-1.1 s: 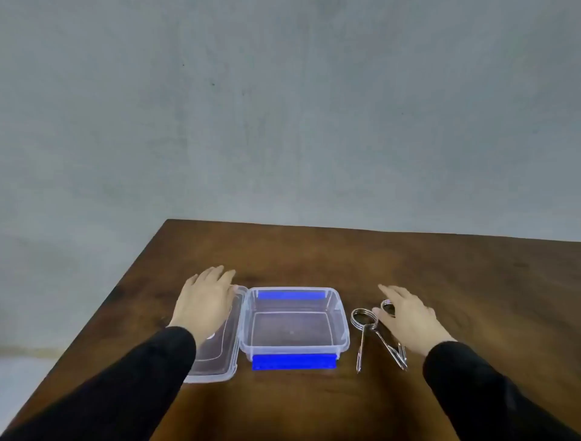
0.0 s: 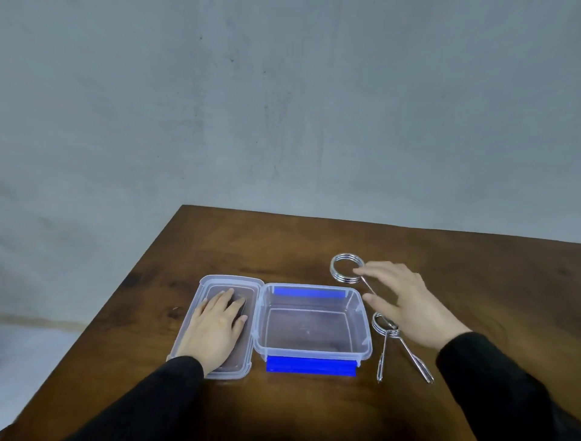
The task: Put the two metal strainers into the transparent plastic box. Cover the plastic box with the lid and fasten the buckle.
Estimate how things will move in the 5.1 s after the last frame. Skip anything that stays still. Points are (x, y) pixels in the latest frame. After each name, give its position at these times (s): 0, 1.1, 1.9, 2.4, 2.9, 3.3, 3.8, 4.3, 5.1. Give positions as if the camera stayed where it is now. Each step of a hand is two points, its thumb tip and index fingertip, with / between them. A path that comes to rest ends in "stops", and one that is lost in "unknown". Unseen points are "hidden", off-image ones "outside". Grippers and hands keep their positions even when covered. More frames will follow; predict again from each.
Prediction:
metal coil strainer with two handles: (361, 280) (293, 332) stops
metal coil strainer with two handles: (393, 342) (393, 342) (402, 330) (311, 298) (291, 331) stops
clear plastic lid with label: (219, 326) (219, 326) (219, 326) (219, 326) (219, 326) (219, 326) (219, 326) (234, 253) (314, 317)
left hand: (243, 312)/(243, 293) (242, 311)/(242, 293) (242, 313)/(242, 296) (242, 313)/(242, 295) (242, 312)/(242, 296) (241, 312)/(243, 295) (224, 384)/(217, 385) (196, 252)/(199, 256) (267, 295)/(271, 296)
right hand: (365, 292)/(354, 269) (376, 302)/(374, 285) (397, 340)/(401, 314) (319, 310)/(301, 286) (300, 335)/(275, 318) (294, 324)/(283, 298) (353, 311)/(352, 289) (354, 293)/(366, 265) (356, 303)/(358, 305)

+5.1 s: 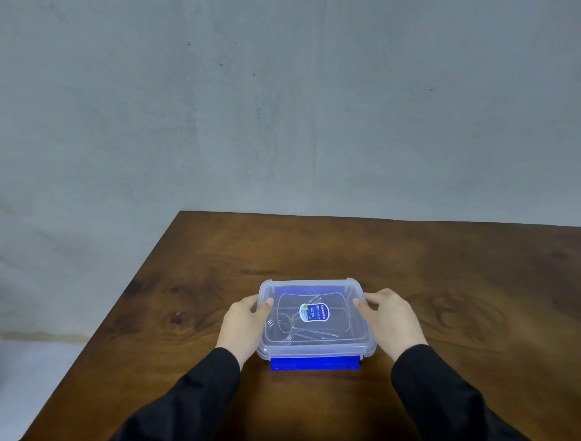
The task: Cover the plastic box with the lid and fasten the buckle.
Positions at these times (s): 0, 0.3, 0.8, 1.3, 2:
left hand: (268, 296)/(272, 296) (269, 294)/(277, 297) (276, 286)/(272, 279) (274, 287)/(276, 282) (287, 365)/(280, 328)
right hand: (356, 299)/(358, 300) (358, 299)/(359, 308) (343, 287)/(343, 288) (333, 287)/(335, 288) (347, 369)/(342, 331)

